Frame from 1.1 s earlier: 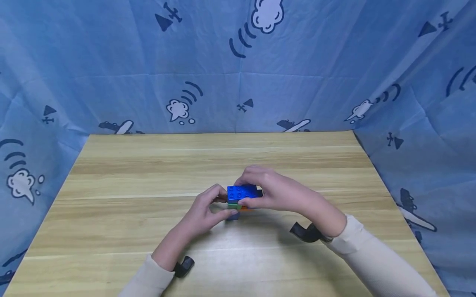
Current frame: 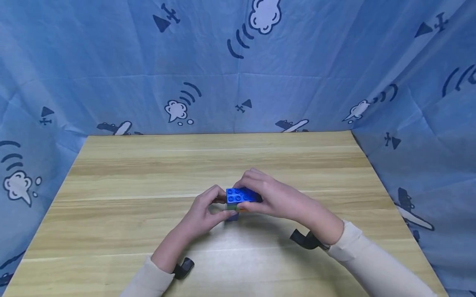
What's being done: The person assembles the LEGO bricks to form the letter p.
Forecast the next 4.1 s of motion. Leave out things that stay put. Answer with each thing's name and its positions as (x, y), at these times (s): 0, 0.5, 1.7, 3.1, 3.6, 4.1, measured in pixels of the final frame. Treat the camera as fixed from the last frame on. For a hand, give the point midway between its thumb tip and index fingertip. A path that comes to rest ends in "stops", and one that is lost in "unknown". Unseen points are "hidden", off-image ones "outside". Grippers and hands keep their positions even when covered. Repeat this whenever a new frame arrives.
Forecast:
long blue 2x4 LEGO brick: (241, 196) (243, 196) (241, 191) (239, 170) (238, 171) (236, 174)
green, orange and blue LEGO assembly: (235, 209) (236, 209) (239, 209) (237, 195) stops
left hand: (240, 207) (240, 207) (242, 205) (242, 185) stops
right hand: (244, 200) (247, 199) (267, 201) (260, 185) (259, 186) (257, 188)

